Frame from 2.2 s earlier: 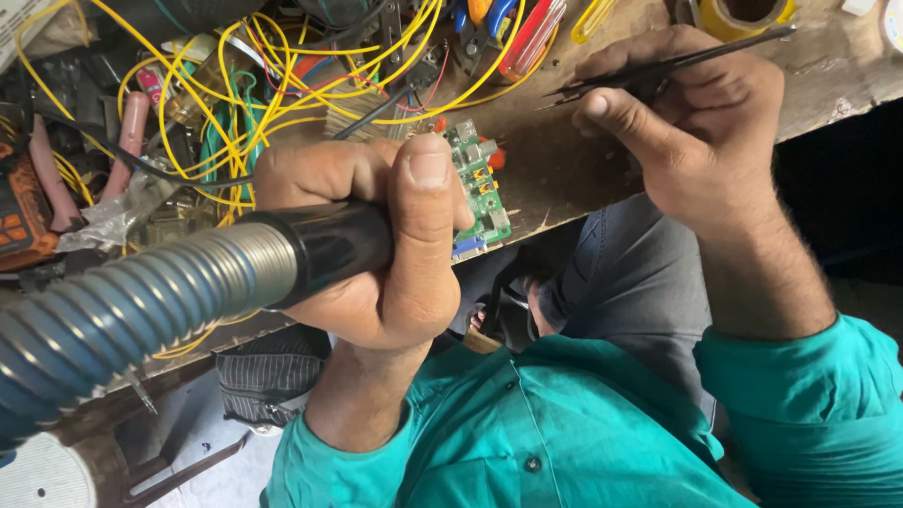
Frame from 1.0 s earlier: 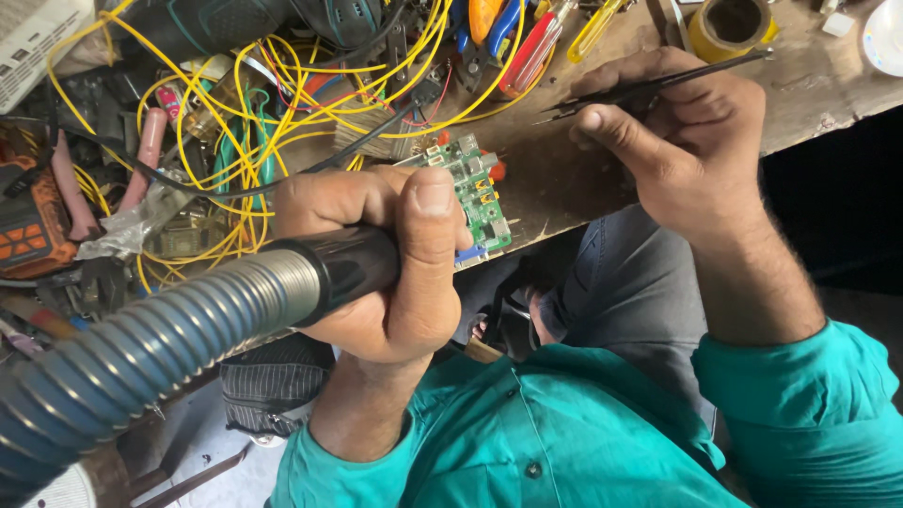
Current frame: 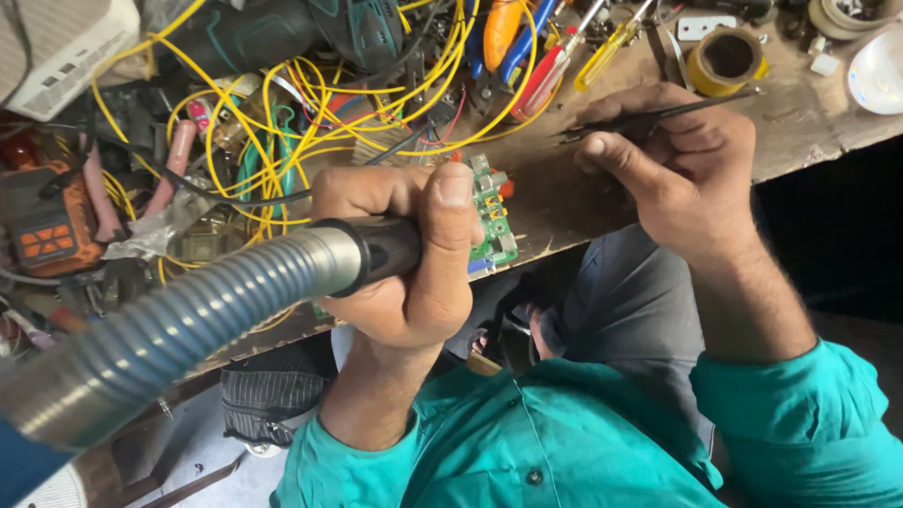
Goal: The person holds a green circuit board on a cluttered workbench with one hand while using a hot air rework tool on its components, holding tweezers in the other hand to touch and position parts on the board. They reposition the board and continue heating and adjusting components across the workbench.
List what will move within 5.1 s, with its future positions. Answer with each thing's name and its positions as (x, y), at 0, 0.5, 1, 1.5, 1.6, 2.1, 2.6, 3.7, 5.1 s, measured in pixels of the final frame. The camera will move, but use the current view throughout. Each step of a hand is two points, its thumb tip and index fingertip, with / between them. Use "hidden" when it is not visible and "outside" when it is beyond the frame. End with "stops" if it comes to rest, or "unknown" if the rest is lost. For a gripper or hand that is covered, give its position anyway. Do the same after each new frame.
hot air rework gun with black handle and blue hose: (351, 255) (383, 256) (399, 256) (388, 244) (386, 245) (372, 255) (375, 268) (368, 252) (374, 262)
left hand: (453, 174)/(418, 210) (463, 186)/(437, 211) (477, 191)/(447, 208) (470, 179)/(441, 201) (470, 177)/(443, 203) (459, 184)/(428, 211) (460, 194)/(432, 220) (455, 177)/(427, 210) (467, 186)/(440, 213)

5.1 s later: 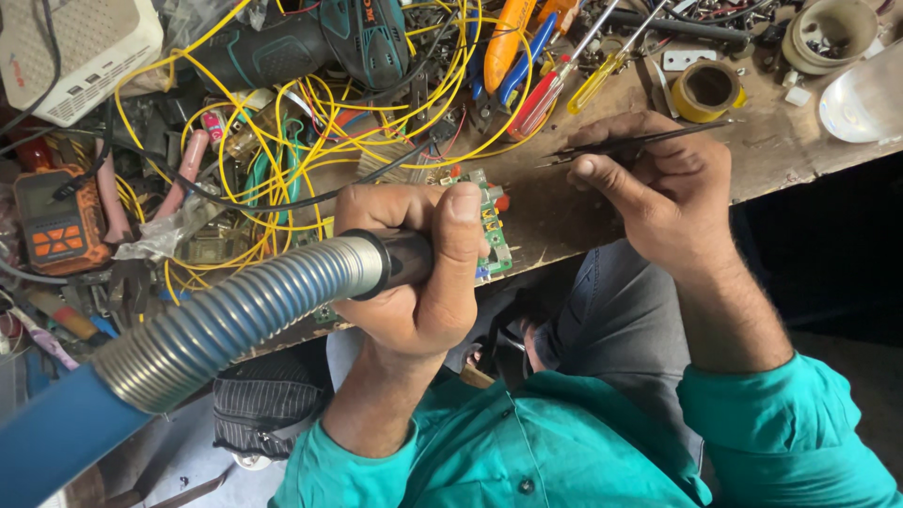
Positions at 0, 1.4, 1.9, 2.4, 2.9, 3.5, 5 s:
hot air rework gun with black handle and blue hose: (374, 264) (363, 269) (370, 269) (370, 261) (362, 262) (371, 263) (353, 257)
black tweezers: (636, 141) (637, 139) (636, 141) (637, 148) (599, 213) (602, 203) (597, 200)
left hand: (464, 195)/(438, 220) (456, 200)/(424, 222) (461, 198)/(434, 222) (465, 192)/(435, 219) (456, 192)/(426, 219) (463, 196)/(433, 223) (447, 187)/(415, 218)
right hand: (585, 164)/(584, 139) (584, 163)/(584, 138) (585, 164)/(583, 139) (579, 175)/(582, 151) (562, 240)/(567, 209) (569, 226)/(576, 198) (567, 223)/(574, 192)

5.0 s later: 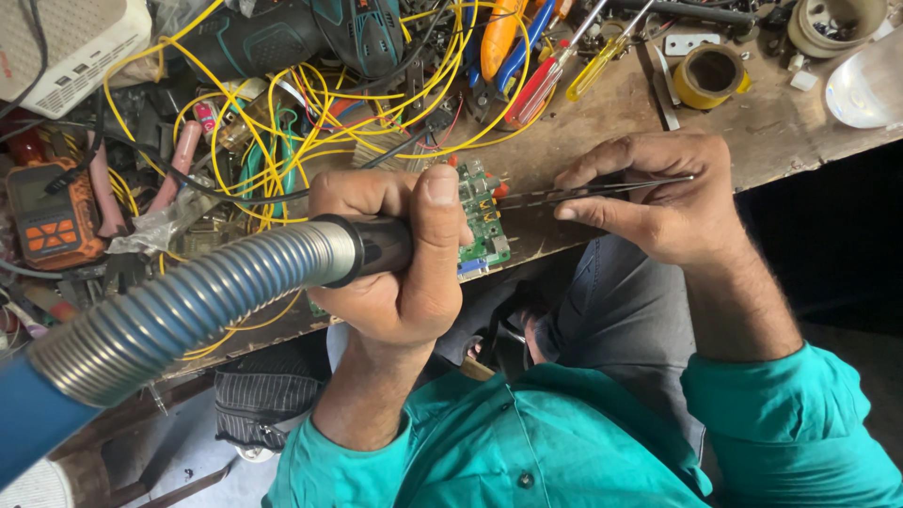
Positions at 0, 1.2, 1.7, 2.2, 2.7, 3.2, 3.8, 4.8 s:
hot air rework gun with black handle and blue hose: (347, 250) (352, 258) (359, 255) (358, 254) (364, 251) (365, 244) (356, 243) (342, 253)
black tweezers: (597, 190) (575, 218) (574, 218) (571, 218) (581, 215) (575, 218) (581, 216) (581, 213)
left hand: (443, 177)/(411, 209) (448, 188)/(421, 213) (449, 186)/(421, 211) (452, 187)/(424, 212) (461, 183)/(432, 213) (459, 174)/(426, 200) (449, 173)/(421, 205) (442, 182)/(412, 210)
right hand: (566, 214)/(574, 182) (543, 241)/(535, 225) (537, 243)/(533, 222) (533, 244)/(528, 221) (546, 240)/(543, 219) (542, 243)/(539, 222) (544, 240)/(540, 220) (553, 237)/(545, 213)

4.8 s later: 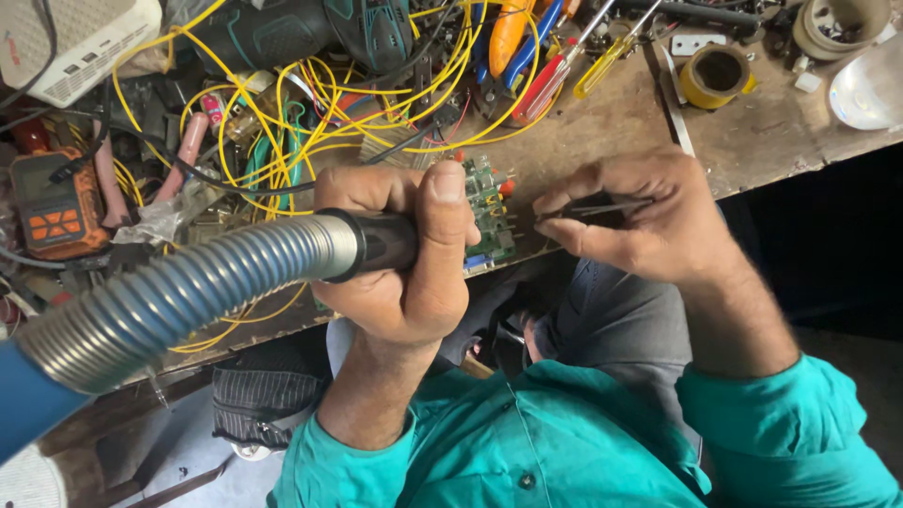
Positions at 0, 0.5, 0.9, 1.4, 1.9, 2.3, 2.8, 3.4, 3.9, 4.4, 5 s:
right hand: (557, 234)/(549, 209) (566, 241)/(566, 225) (570, 239)/(570, 229) (558, 238)/(553, 225) (554, 240)/(552, 229) (553, 240)/(547, 227) (556, 231)/(554, 208) (544, 223)/(541, 204) stops

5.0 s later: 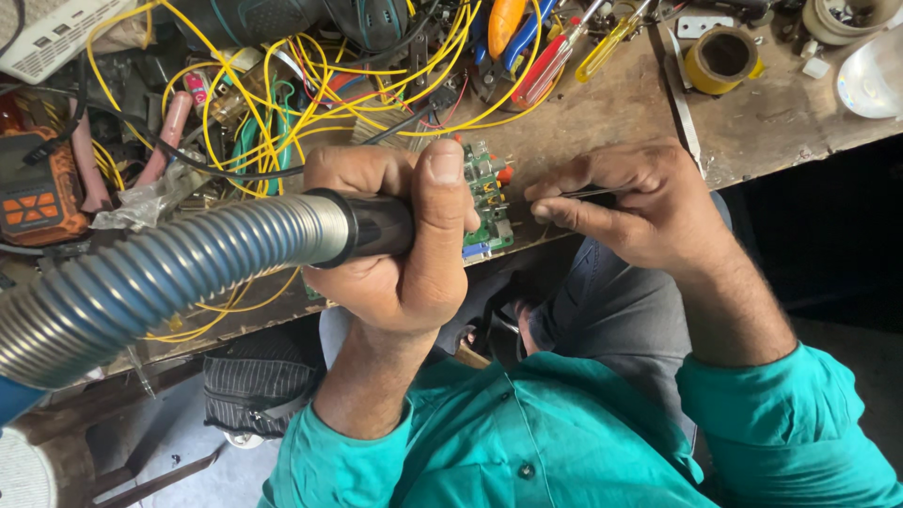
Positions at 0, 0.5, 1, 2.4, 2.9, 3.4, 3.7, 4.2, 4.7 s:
hot air rework gun with black handle and blue hose: (341, 227) (340, 228) (339, 228) (342, 228) (340, 230) (332, 224) (333, 211) (344, 214) (349, 225)

